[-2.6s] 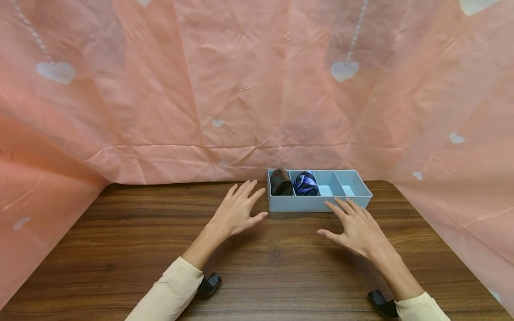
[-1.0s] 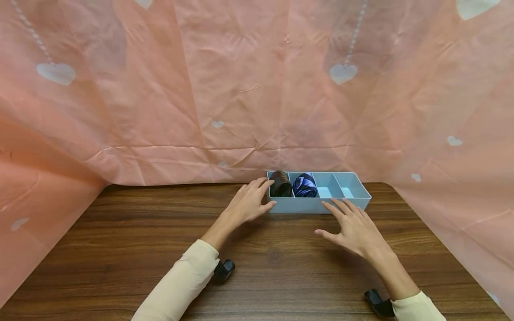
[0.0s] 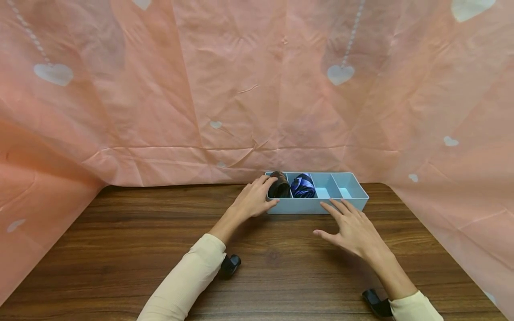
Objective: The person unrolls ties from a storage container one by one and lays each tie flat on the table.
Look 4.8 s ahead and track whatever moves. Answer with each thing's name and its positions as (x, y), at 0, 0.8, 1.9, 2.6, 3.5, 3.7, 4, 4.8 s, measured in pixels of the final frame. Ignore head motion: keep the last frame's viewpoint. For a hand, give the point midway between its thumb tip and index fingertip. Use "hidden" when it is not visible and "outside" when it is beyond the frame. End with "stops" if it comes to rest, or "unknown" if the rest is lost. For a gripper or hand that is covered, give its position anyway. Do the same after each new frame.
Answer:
dark brown floral tie: (279, 185) (279, 185) (279, 185) (287, 189) (287, 192) (287, 193) (286, 193) (282, 189)
left hand: (283, 188) (289, 185) (292, 182) (287, 181) (292, 181) stops

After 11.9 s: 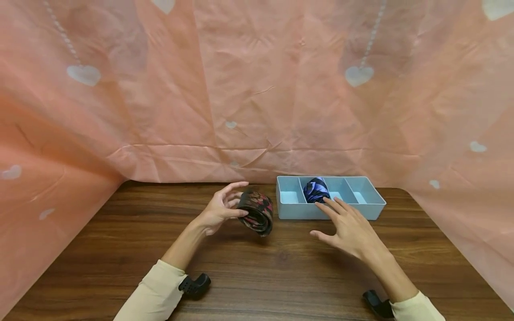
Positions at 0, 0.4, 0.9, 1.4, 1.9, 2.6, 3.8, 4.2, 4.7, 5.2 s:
dark brown floral tie: (256, 212) (258, 216) (262, 221) (265, 225) (261, 228) (250, 230) (252, 232) (254, 233) (256, 233) (258, 234)
left hand: (253, 199) (255, 201) (260, 206) (263, 211) (260, 214) (251, 217) (254, 219) (256, 219) (259, 220) (260, 222)
right hand: (318, 216) (316, 218) (316, 218) (313, 219) (310, 219) (302, 223) (282, 228) (276, 229) (270, 227) (265, 225)

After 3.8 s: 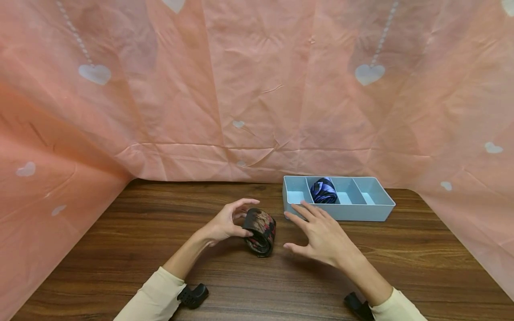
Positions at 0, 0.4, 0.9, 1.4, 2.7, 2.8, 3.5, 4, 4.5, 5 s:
dark brown floral tie: (259, 232) (261, 232) (263, 232) (265, 234) (269, 235) (269, 235) (269, 236) (269, 238) stops
left hand: (260, 218) (263, 218) (266, 220) (267, 222) (260, 230) (259, 232) stops
right hand: (289, 228) (283, 229) (277, 227) (272, 225) (272, 227) (273, 228) (273, 229) (274, 232) (277, 235) (278, 235)

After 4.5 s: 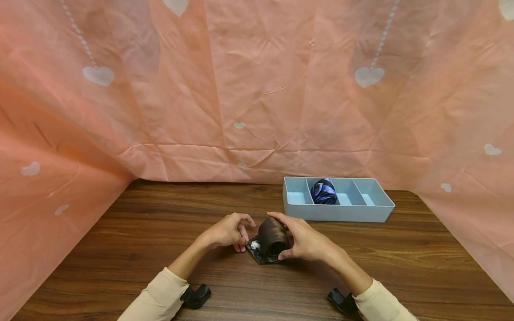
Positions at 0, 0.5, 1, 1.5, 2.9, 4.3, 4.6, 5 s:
dark brown floral tie: (271, 240) (273, 240) (273, 240) (275, 240) (279, 243) stops
right hand: (277, 235) (279, 235) (279, 235) (280, 235) (291, 236) stops

